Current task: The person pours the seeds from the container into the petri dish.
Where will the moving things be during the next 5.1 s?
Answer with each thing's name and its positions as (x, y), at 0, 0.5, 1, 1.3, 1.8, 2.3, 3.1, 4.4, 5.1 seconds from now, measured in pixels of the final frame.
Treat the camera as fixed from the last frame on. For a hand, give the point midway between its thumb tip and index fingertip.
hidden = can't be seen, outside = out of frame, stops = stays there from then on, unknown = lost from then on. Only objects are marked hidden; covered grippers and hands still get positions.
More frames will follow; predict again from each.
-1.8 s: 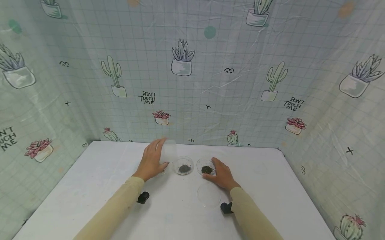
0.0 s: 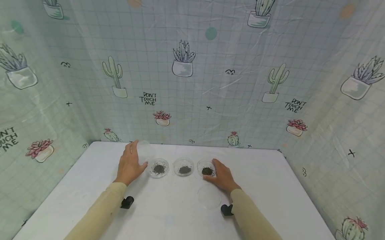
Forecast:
clear plastic container: (143, 153) (141, 156) (138, 158) (138, 160) (135, 163) stops
left hand: (140, 152) (137, 154) (135, 156) (134, 158) (141, 154) (150, 155) (165, 164) (186, 174) (194, 179)

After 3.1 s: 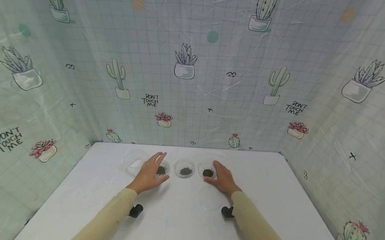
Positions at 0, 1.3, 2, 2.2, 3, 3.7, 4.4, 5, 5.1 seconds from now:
left hand: (166, 165) (187, 175) (195, 180) (198, 182) (201, 194) (206, 200) (210, 202) stops

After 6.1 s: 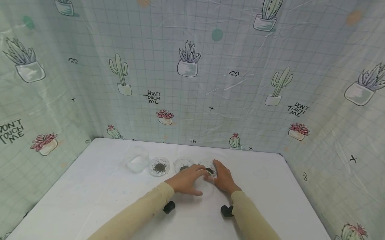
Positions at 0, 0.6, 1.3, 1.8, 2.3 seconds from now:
clear petri dish lid: (203, 185) (205, 172) (208, 168) (209, 169) hidden
left hand: (204, 186) (204, 173) (205, 170) (209, 169) unknown

